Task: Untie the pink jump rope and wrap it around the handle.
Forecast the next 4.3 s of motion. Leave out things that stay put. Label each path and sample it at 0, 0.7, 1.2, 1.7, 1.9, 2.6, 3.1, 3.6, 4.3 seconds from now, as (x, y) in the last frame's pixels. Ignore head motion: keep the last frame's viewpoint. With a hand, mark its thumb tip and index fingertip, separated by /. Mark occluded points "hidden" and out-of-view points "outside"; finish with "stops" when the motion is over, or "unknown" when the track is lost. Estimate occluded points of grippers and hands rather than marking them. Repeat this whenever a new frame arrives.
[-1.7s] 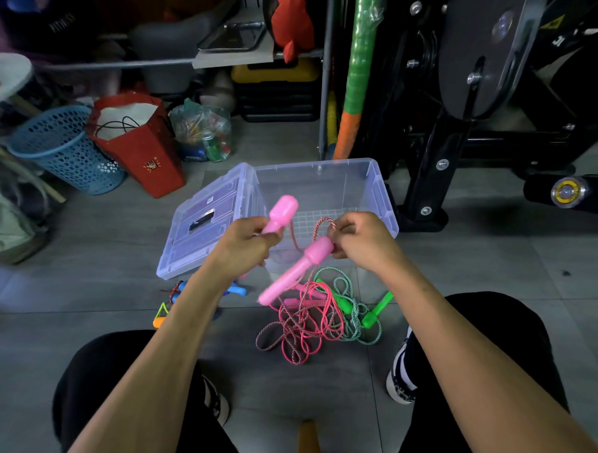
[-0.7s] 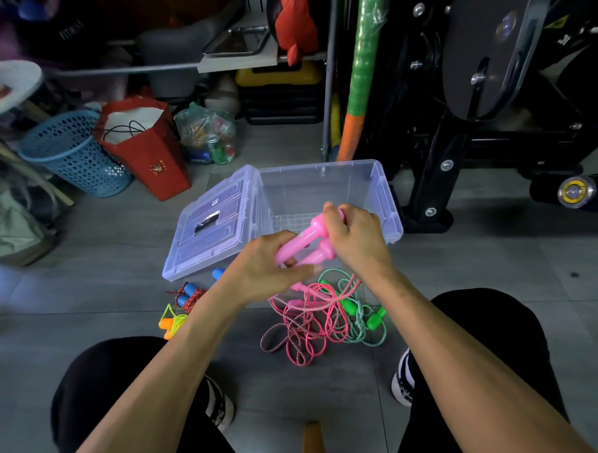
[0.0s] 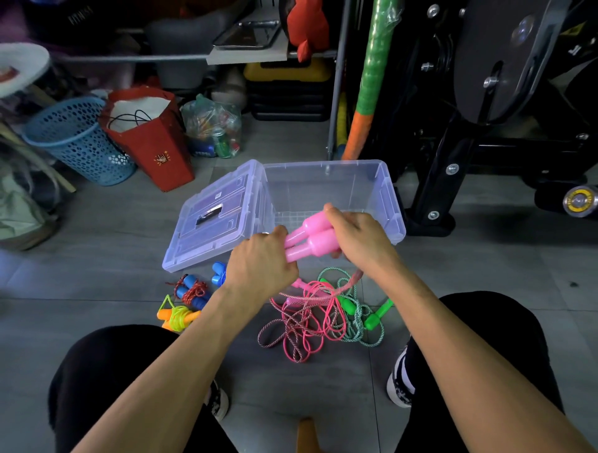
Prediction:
pink jump rope with striped cord: (305, 241) (257, 225) (276, 257) (303, 306) (275, 249) (315, 301) (295, 241) (323, 329) (282, 254)
left hand: (283, 255)/(278, 246) (282, 255)/(264, 256) (258, 267)/(254, 260) (272, 297)/(284, 291) (278, 268)/(269, 276) (298, 288)/(305, 282) (298, 267)/(292, 267) (311, 325)/(301, 317) (266, 275)/(264, 271)
right hand: (329, 204)/(327, 237) (321, 210)/(330, 242) (306, 261)/(315, 262) (311, 259)/(326, 271) (317, 254)/(329, 278) (328, 254)/(338, 254) (325, 289)/(342, 298) (336, 264)/(345, 267) (317, 287)/(334, 299)

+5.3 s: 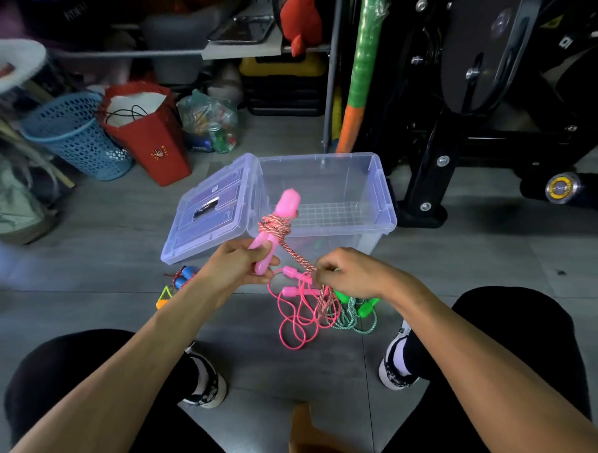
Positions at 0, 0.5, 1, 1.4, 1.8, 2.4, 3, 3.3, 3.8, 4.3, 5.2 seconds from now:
pink jump rope with striped cord: (275, 229) (254, 185) (285, 201) (271, 234) (300, 279) (264, 222) (294, 288) (277, 222) (289, 263) (291, 247) (282, 223)
left hand: (268, 245)/(275, 250) (257, 209)/(265, 206) (275, 222)/(280, 227) (251, 245)/(246, 240) (276, 278)/(281, 273) (258, 242)/(259, 245) (274, 290)/(282, 282) (279, 249)/(283, 247) (275, 277)/(275, 269) (294, 280)/(300, 267) (273, 238)/(278, 249)
right hand: (311, 276)/(327, 286) (326, 277)/(318, 289) (297, 255)/(298, 272) (311, 240)/(321, 261) (306, 236)/(312, 245) (291, 271)/(310, 284) (336, 230)/(343, 232) (335, 236)/(340, 254) (303, 274)/(316, 282) (326, 245)/(334, 261) (330, 244)/(357, 267)

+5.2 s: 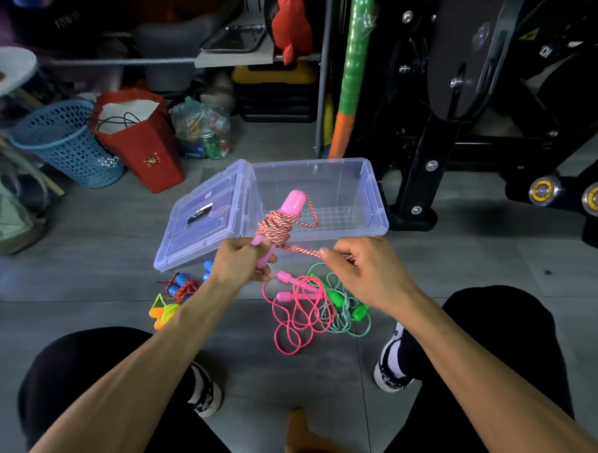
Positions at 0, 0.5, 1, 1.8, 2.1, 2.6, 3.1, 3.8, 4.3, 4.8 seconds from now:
pink jump rope with striped cord: (277, 228) (311, 226) (313, 225) (305, 227) (310, 217) (303, 227) (296, 238) (303, 253) stops
left hand: (267, 243)/(272, 254) (301, 244)/(292, 246) (302, 247)/(294, 244) (301, 247)/(290, 236) (301, 229)/(289, 197) (294, 232)/(300, 211) (284, 236)/(285, 219) (285, 253)/(289, 247) (289, 241)/(285, 237) (289, 238)/(293, 226)
right hand: (324, 247)/(350, 269) (329, 208)/(330, 225) (328, 217)/(325, 203) (314, 235)/(312, 219) (321, 224)/(316, 207) (315, 230)/(307, 217) (308, 236)/(304, 226) (310, 227)/(304, 215) (305, 236)/(302, 231) (304, 242)/(305, 244)

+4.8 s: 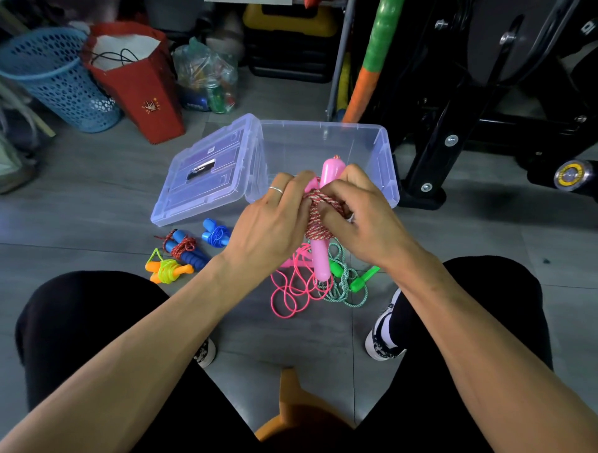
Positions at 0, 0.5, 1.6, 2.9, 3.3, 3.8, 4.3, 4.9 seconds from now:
pink jump rope with striped cord: (320, 215) (312, 220) (296, 203) (273, 216) (211, 262) (231, 271) (232, 277) (232, 277)
left hand: (306, 197)/(310, 185) (294, 191)/(295, 212) (300, 174)/(306, 181) (278, 234)/(275, 222) (219, 263)/(228, 274) (227, 274)/(225, 280) (266, 272)/(269, 274) (283, 261)/(282, 254)
right hand: (320, 203)/(320, 206) (316, 202)/(318, 196) (312, 206)/(318, 214) (298, 219)/(302, 226) (267, 262)/(263, 261) (267, 269)/(265, 270) (318, 278)/(314, 277) (338, 261)/(333, 261)

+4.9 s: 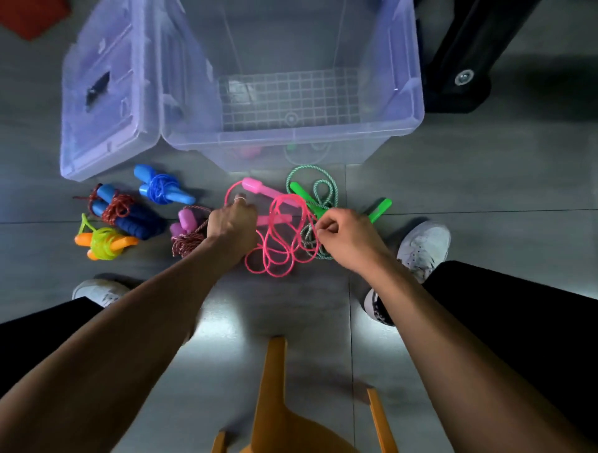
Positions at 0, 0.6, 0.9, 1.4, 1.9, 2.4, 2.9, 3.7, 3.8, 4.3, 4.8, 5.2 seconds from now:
pink jump rope with plain pink cord: (276, 222) (263, 209) (261, 202) (248, 191) (239, 212) (215, 195) (268, 184) (239, 180) (219, 171) (236, 186) (201, 147) (251, 203)
left hand: (248, 227)/(247, 214) (161, 227)/(150, 170) (155, 230)/(178, 214) (119, 252)/(121, 193) (152, 184)/(165, 199) (25, 159)/(18, 160) (192, 235)/(176, 265) (86, 175)/(11, 243) (38, 146)/outside (128, 192)/(47, 269) outside (152, 222)/(154, 202)
right hand: (324, 231)/(316, 231) (237, 270)/(260, 258) (223, 301)/(248, 290) (207, 246)/(183, 236) (193, 239)/(185, 261) (272, 229)/(268, 268) (216, 225)/(215, 263) (206, 220)/(212, 265) (237, 208)/(225, 254) (195, 229)/(205, 260) (256, 204)/(264, 233) (184, 225)/(193, 261)

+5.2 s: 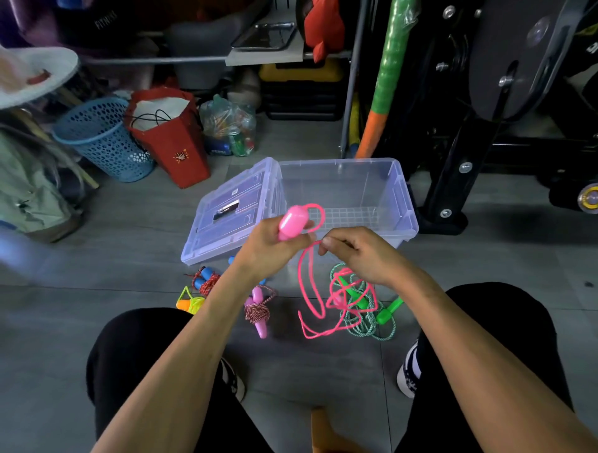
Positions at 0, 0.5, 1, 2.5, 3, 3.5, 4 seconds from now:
pink jump rope with plain pink cord: (316, 271) (294, 266) (302, 252) (316, 275) (316, 275) (309, 266) (309, 266)
left hand: (313, 237)/(311, 233) (269, 229)/(264, 238) (279, 203)/(275, 214) (322, 229)/(310, 244) (332, 243)/(320, 255) (312, 233)/(309, 230) (319, 232)/(317, 231)
right hand: (323, 239)/(321, 256) (333, 239)/(336, 255) (333, 236)/(333, 249) (323, 244)/(325, 255) (329, 239)/(328, 250) (335, 235)/(332, 246) (335, 233)/(330, 242)

